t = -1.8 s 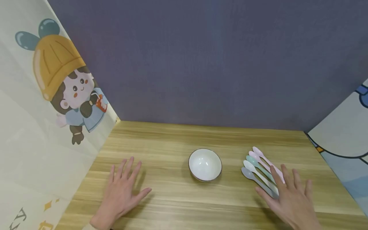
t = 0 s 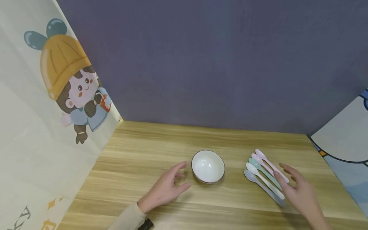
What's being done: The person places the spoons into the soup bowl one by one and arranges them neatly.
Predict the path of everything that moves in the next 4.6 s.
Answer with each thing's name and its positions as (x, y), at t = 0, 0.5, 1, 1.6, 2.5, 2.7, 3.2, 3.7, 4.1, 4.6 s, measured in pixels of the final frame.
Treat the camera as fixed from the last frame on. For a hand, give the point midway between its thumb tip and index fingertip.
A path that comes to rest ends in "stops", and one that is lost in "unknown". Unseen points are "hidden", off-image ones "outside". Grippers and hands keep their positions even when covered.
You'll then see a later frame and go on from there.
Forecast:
left hand: (189, 174) (196, 171) (199, 168) stops
right hand: (281, 169) (278, 166) (278, 163) (277, 162) (274, 165) (274, 165) (276, 166) (277, 166) (277, 166) (274, 167)

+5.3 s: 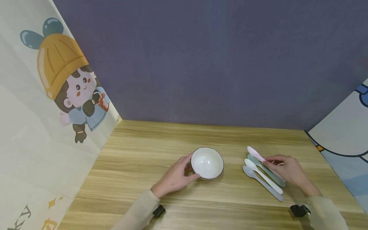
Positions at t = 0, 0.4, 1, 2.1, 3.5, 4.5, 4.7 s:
pink plastic spoon: (263, 160) (260, 160) (255, 162) (245, 165) (238, 165) (233, 166) (232, 166)
right hand: (267, 163) (264, 164) (259, 166) (250, 169) (243, 169) (237, 169) (235, 170)

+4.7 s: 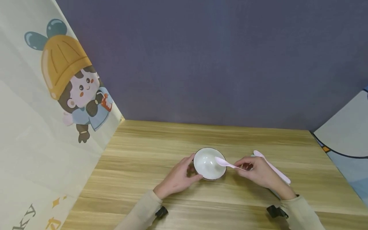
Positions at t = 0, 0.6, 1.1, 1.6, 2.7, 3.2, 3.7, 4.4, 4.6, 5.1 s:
pink plastic spoon: (235, 167) (231, 167) (227, 166) (224, 165) (218, 168) stops
right hand: (239, 171) (234, 171) (230, 170) (226, 169) (224, 170) (228, 165) (236, 161) (240, 163) (241, 162) (243, 162)

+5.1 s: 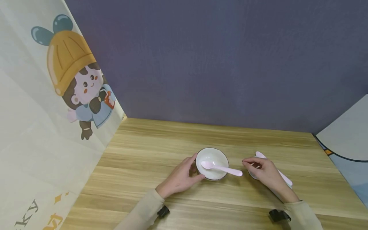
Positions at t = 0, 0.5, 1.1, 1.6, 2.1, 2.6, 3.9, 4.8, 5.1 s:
right hand: (246, 163) (248, 165) (252, 166) (257, 165) (261, 165) (269, 162) (274, 166) stops

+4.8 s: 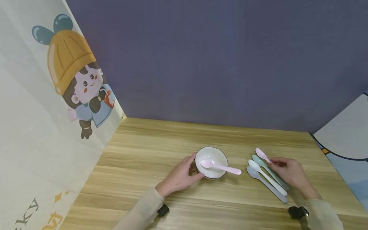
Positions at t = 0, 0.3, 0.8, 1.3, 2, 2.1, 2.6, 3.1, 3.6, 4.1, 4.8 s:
pink plastic spoon: (271, 162) (270, 162) (267, 162) (263, 163) (257, 164) (257, 164) (253, 165) (248, 164) (245, 163) (241, 162) (237, 161)
right hand: (272, 163) (271, 164) (269, 164) (265, 165) (259, 166) (259, 166) (255, 167) (251, 166) (247, 165) (244, 164) (239, 165)

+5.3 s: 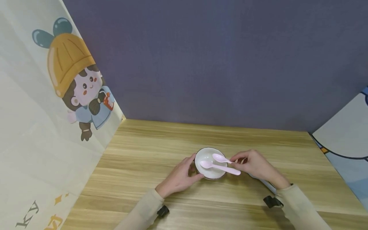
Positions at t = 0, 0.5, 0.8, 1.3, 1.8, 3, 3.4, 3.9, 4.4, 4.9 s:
pink plastic spoon: (231, 162) (227, 164) (223, 164) (221, 163) stops
right hand: (233, 166) (228, 167) (225, 167) (222, 167) (220, 166) (223, 165) (227, 164) (233, 163) (239, 163) (243, 163)

